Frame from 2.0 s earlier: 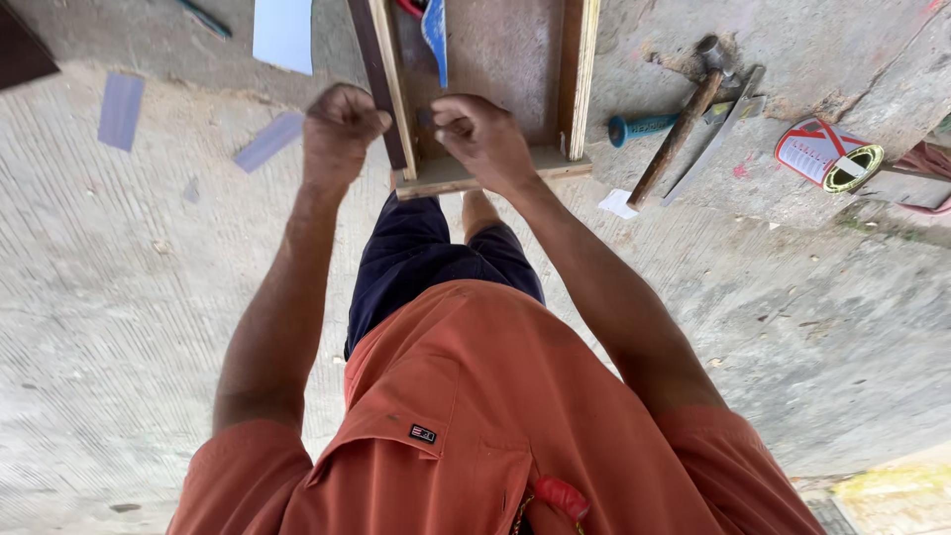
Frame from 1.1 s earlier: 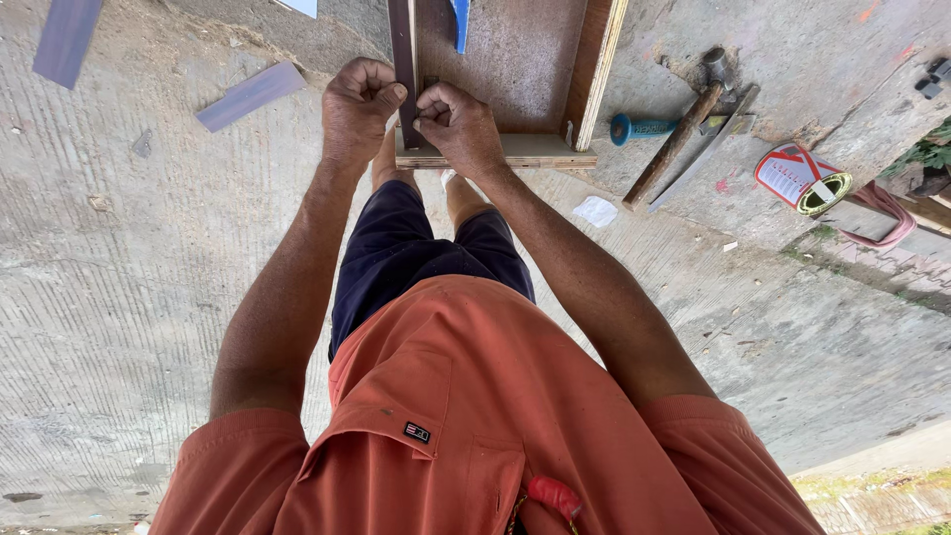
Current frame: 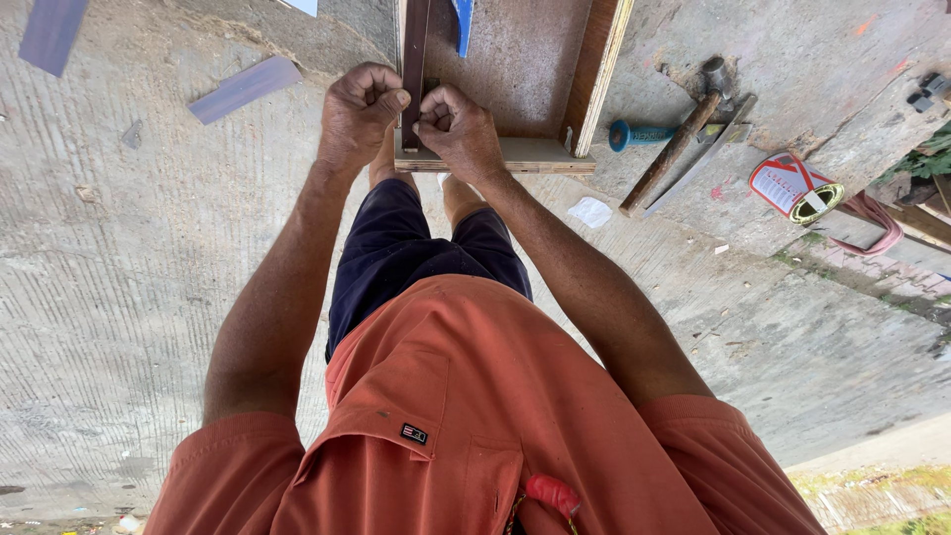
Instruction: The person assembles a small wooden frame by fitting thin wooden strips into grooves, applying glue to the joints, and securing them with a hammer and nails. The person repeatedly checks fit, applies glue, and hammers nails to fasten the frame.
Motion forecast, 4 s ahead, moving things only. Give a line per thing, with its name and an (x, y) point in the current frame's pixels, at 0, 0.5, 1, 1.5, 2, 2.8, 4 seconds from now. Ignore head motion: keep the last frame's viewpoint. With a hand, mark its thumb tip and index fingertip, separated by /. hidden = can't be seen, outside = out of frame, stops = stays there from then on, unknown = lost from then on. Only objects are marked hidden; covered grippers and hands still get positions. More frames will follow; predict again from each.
dark thin edging strip: (415, 67) (400, 69) (374, 68) (322, 69) (397, 68) (402, 68) (410, 55)
left hand: (408, 92)/(401, 92) (406, 98)/(396, 99) (376, 81)/(368, 87) (327, 88)/(313, 90) (395, 98)/(386, 99) (401, 90)/(394, 92) (405, 95)/(399, 92)
right hand: (415, 123)/(423, 114) (417, 128)/(424, 123) (410, 145)/(417, 126) (406, 143)/(411, 141) (412, 110)/(413, 96) (411, 123)/(416, 107) (414, 125)/(422, 64)

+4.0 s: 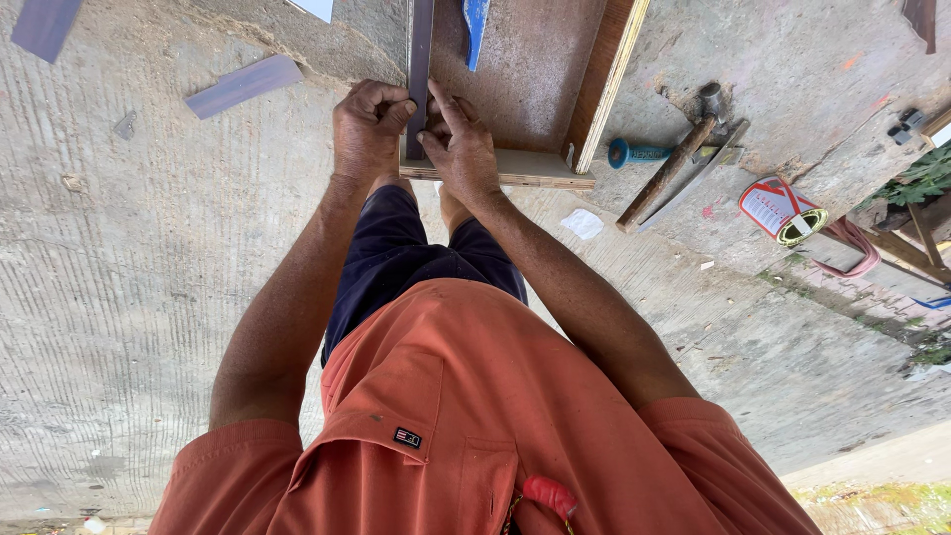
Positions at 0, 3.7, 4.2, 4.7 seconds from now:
right hand: (419, 135)/(431, 76) (440, 130)/(407, 130) (435, 133)/(405, 129) (423, 138)/(400, 130)

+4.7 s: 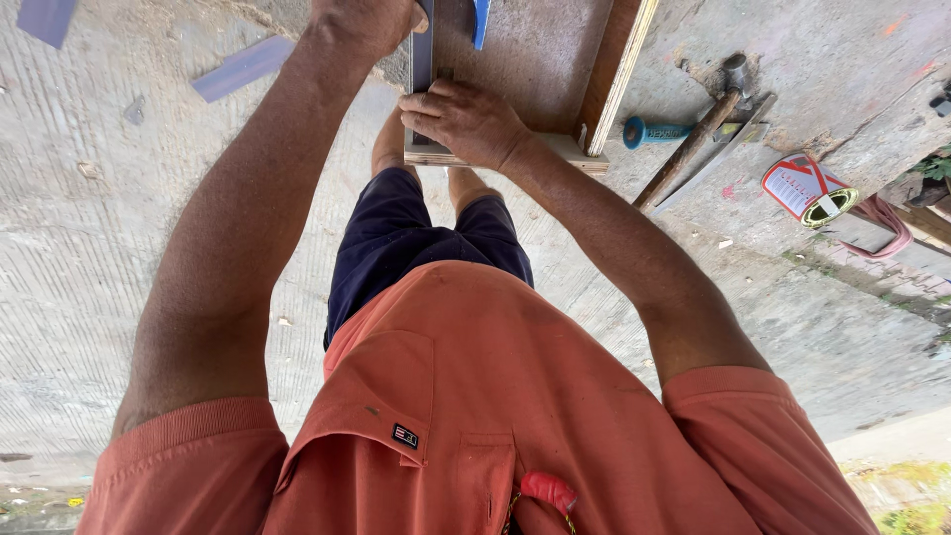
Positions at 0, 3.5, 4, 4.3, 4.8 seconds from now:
dark thin edging strip: (422, 53) (341, 5) (342, 9) (352, 11) outside
long flat metal file: (719, 152) hidden outside stops

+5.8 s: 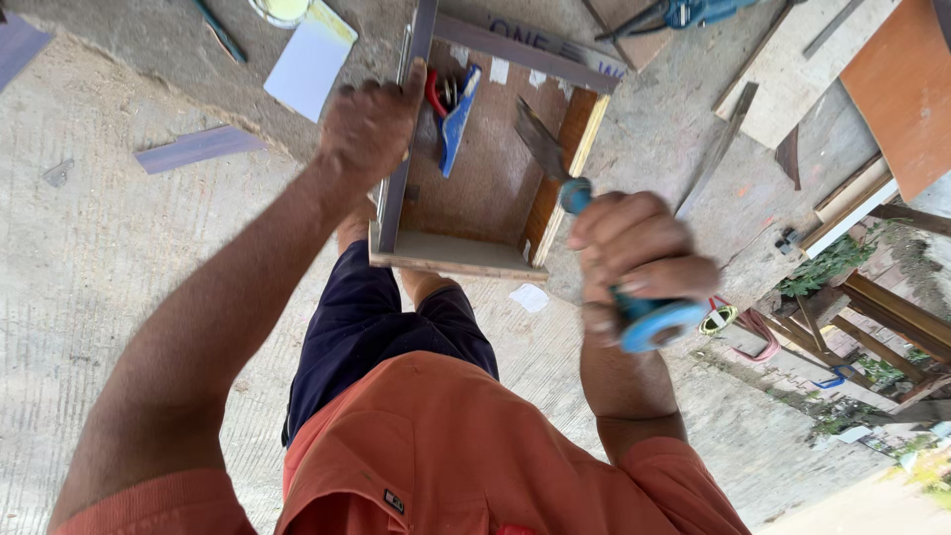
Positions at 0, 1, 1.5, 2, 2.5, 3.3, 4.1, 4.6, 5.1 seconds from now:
dark thin edging strip: (407, 119) (415, 99) (414, 111) (414, 110) (406, 135) (386, 190) (384, 192) (384, 195) (405, 131)
chisel with blue handle: (582, 205) (494, 69) (496, 80) (534, 66) (470, 73) (460, 66) (457, 48) (448, 44) (445, 38)
left hand: (389, 130)/(415, 61) (419, 129)/(418, 69) (417, 131)/(419, 68) (406, 129)/(418, 70) (404, 130)/(417, 71) (402, 128)/(411, 80) (395, 132)/(410, 78) (405, 132)/(411, 80) (401, 130)/(414, 63)
right hand: (589, 315)/(631, 278) (467, 139)/(511, 112) (485, 154)/(530, 112) (531, 117)/(573, 99) (467, 142)/(523, 129) (444, 141)/(509, 121) (456, 117)/(514, 93) (434, 101)/(498, 89) (427, 92)/(486, 84)

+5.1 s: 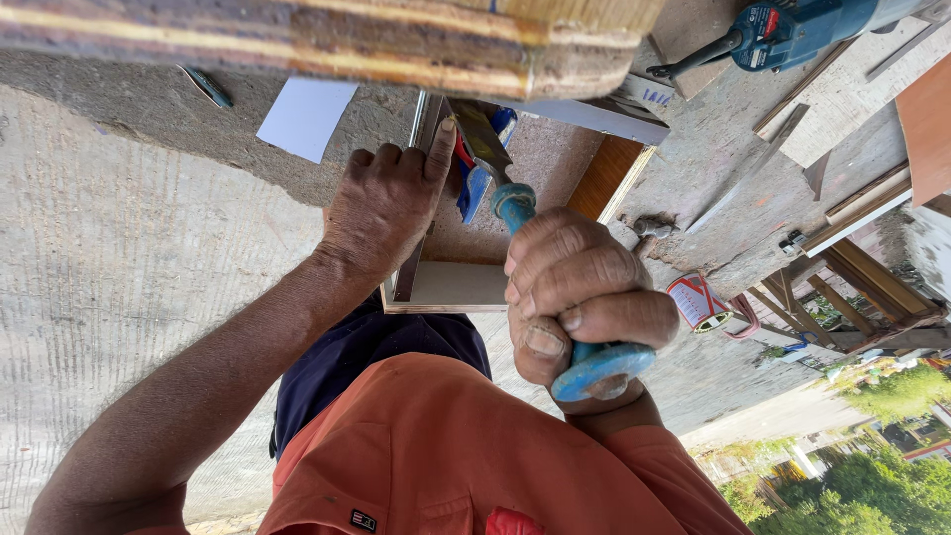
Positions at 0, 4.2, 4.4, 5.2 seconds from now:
chisel with blue handle: (516, 208) (599, 158) stops
slim teal craft knife: (205, 85) (205, 85) (205, 85) (292, 79)
right hand: (511, 335)/(576, 322) (577, 180)/(598, 153) (520, 251)/(521, 242) (285, 95)/(286, 67)

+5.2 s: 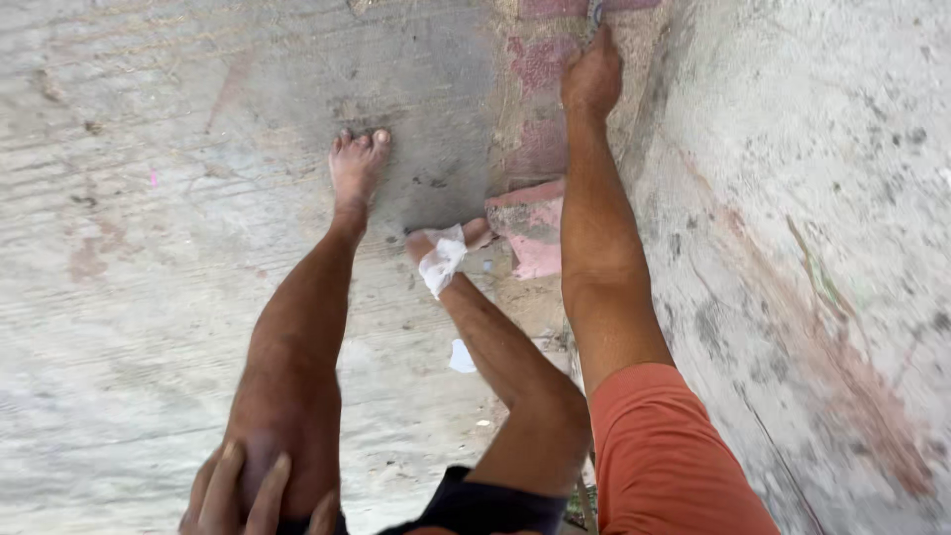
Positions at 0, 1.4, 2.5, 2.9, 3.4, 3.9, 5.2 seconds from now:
right hand: (560, 19)/outside outside outside outside outside outside outside

